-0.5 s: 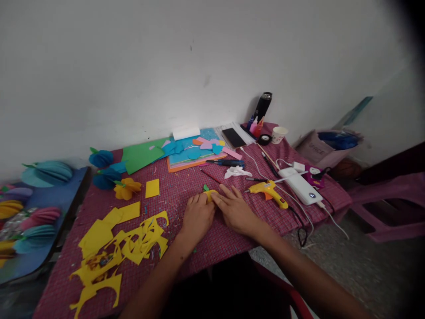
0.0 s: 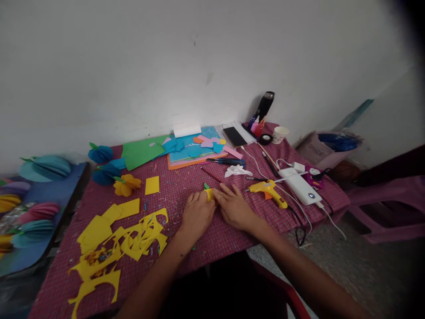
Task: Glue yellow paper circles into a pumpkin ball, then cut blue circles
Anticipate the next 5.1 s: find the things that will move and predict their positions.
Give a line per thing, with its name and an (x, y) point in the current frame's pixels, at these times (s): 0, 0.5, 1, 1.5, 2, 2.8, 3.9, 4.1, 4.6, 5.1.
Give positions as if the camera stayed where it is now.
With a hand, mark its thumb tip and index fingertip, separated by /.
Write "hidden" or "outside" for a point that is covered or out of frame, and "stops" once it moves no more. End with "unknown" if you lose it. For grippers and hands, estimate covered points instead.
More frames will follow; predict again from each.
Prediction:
yellow hot glue gun: (268, 189) (268, 189) (268, 189) (268, 189) (268, 189) (268, 189) (267, 189) (273, 187) (243, 185) (236, 185)
left hand: (215, 205)/(214, 204) (214, 205)/(214, 200) (200, 199)/(203, 193) (209, 204)/(213, 204) (203, 202)/(208, 196) (213, 203)/(210, 197) (209, 203)/(210, 198) (213, 202)/(211, 198) stops
right hand: (224, 207)/(213, 193) (228, 214)/(216, 201) (225, 210)/(215, 202) (214, 198)/(214, 190) (218, 197)/(217, 193) (224, 201)/(224, 200) (271, 198)/(272, 195) (272, 195)/(273, 194) (244, 192)/(251, 188) (241, 192)/(244, 188)

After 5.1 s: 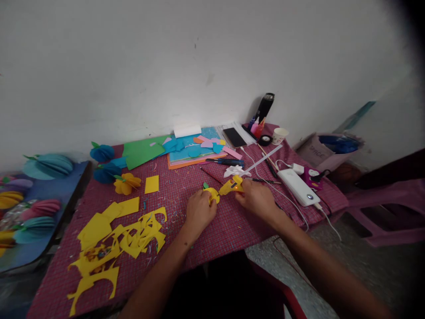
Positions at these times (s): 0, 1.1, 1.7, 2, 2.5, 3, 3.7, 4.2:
yellow hot glue gun: (234, 184) (260, 184) (270, 188) stops
left hand: (212, 200)/(212, 199) (214, 201)/(211, 197) (208, 203)/(209, 197) (207, 201)/(209, 199) (205, 201)/(208, 197) (204, 201)/(207, 195) (204, 200)/(208, 197) (204, 200)/(205, 192)
right hand: (239, 191)/(242, 187) (257, 190)/(264, 192) (226, 197)/(219, 198) (220, 198)/(213, 198) (213, 200)/(211, 201) (211, 200)/(210, 200) (210, 196)/(210, 199) (208, 194)/(209, 197)

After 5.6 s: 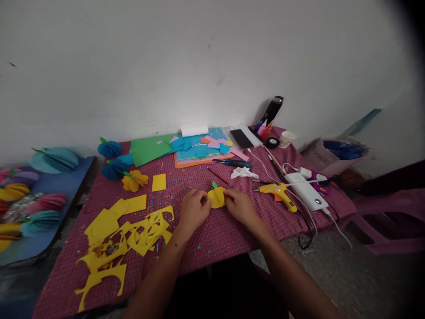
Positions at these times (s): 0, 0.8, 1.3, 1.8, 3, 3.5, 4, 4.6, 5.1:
yellow paper pumpkin with green stem: (216, 197) (219, 196) (219, 195) (215, 196) (220, 205) stops
yellow hot glue gun: (278, 191) (278, 191) (278, 191) (278, 191) (278, 191) (278, 191) (278, 191) (282, 187) (244, 191)
left hand: (209, 199)/(208, 199) (211, 196)/(213, 190) (213, 194)/(211, 188) (215, 193)/(213, 186) (217, 201)/(221, 195) (221, 210)/(226, 192) (223, 213)/(224, 198) (223, 211)/(225, 194) (219, 211)/(225, 194)
right hand: (227, 197)/(220, 196) (224, 195)/(227, 203) (226, 196)/(226, 203) (216, 201)/(216, 207) (224, 204)/(226, 212) (228, 204)/(227, 208) (264, 201)/(263, 200) (280, 197)/(282, 195) (249, 199)/(253, 195)

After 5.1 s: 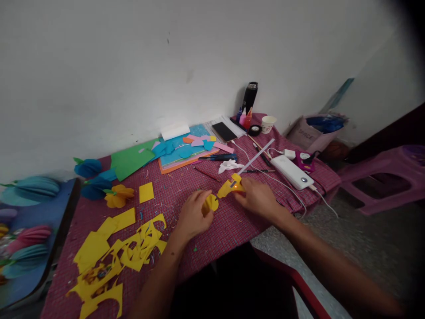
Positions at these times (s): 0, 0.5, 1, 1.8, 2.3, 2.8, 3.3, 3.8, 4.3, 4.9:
yellow paper pumpkin with green stem: (211, 203) (210, 203) (210, 203) (211, 203) (210, 201) (211, 202) (211, 202) (211, 205) (183, 187) (178, 195)
yellow hot glue gun: (232, 185) (226, 185) (227, 188) (265, 174) stops
left hand: (209, 210)/(212, 192) (210, 210)/(211, 196) (210, 210)/(210, 196) (214, 212)/(211, 201) (212, 212)/(213, 202) (215, 212)/(215, 204) (216, 213)/(214, 205) (213, 215)/(214, 195) (190, 193)/(178, 175) (174, 188)/(177, 188)
right hand: (237, 192)/(241, 187) (234, 190)/(235, 184) (236, 195)/(236, 189) (258, 187)/(256, 182) (220, 216)/(210, 205) (220, 213)/(211, 205) (222, 210)/(212, 203) (229, 203)/(223, 194) (186, 182)/(185, 185) (180, 189)/(175, 191)

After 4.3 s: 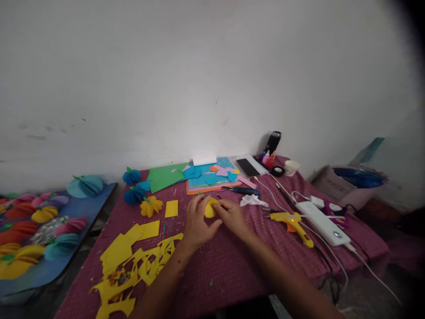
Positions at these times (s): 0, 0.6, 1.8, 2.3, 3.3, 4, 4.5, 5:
yellow paper pumpkin with green stem: (211, 208) (205, 216) (205, 205) (204, 210) (205, 214) (206, 212) stops
left hand: (216, 216)/(210, 196) (203, 207)/(205, 208) (208, 214)/(195, 194) (200, 215)/(195, 194) (202, 216)/(205, 213) (204, 214)/(202, 204) (205, 214)/(203, 209) (205, 211)/(198, 200)
right hand: (215, 204)/(212, 208) (208, 210)/(203, 211) (208, 215)/(205, 199) (210, 219)/(201, 204) (212, 220)/(206, 198) (212, 215)/(209, 215) (211, 215)/(207, 205) (211, 214)/(213, 214)

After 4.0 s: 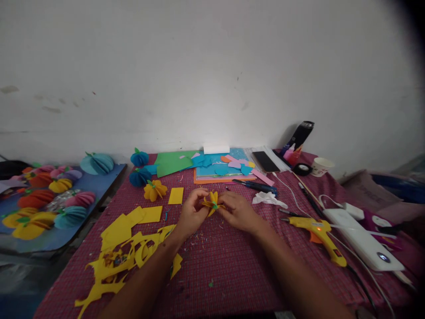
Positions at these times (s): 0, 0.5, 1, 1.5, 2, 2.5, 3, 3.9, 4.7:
left hand: (210, 207)/(209, 196) (210, 208)/(209, 201) (211, 204)/(205, 191) (211, 208)/(216, 204) (209, 205)/(213, 206) (210, 207)/(212, 209) (210, 206)/(213, 206) (207, 205)/(212, 205) (207, 209)/(210, 190)
right hand: (219, 209)/(216, 209) (218, 210)/(214, 197) (218, 208)/(221, 209) (217, 209)/(217, 204) (219, 207)/(216, 207) (217, 205)/(217, 209) (219, 204)/(219, 208) (217, 204)/(217, 208) (219, 215)/(218, 215)

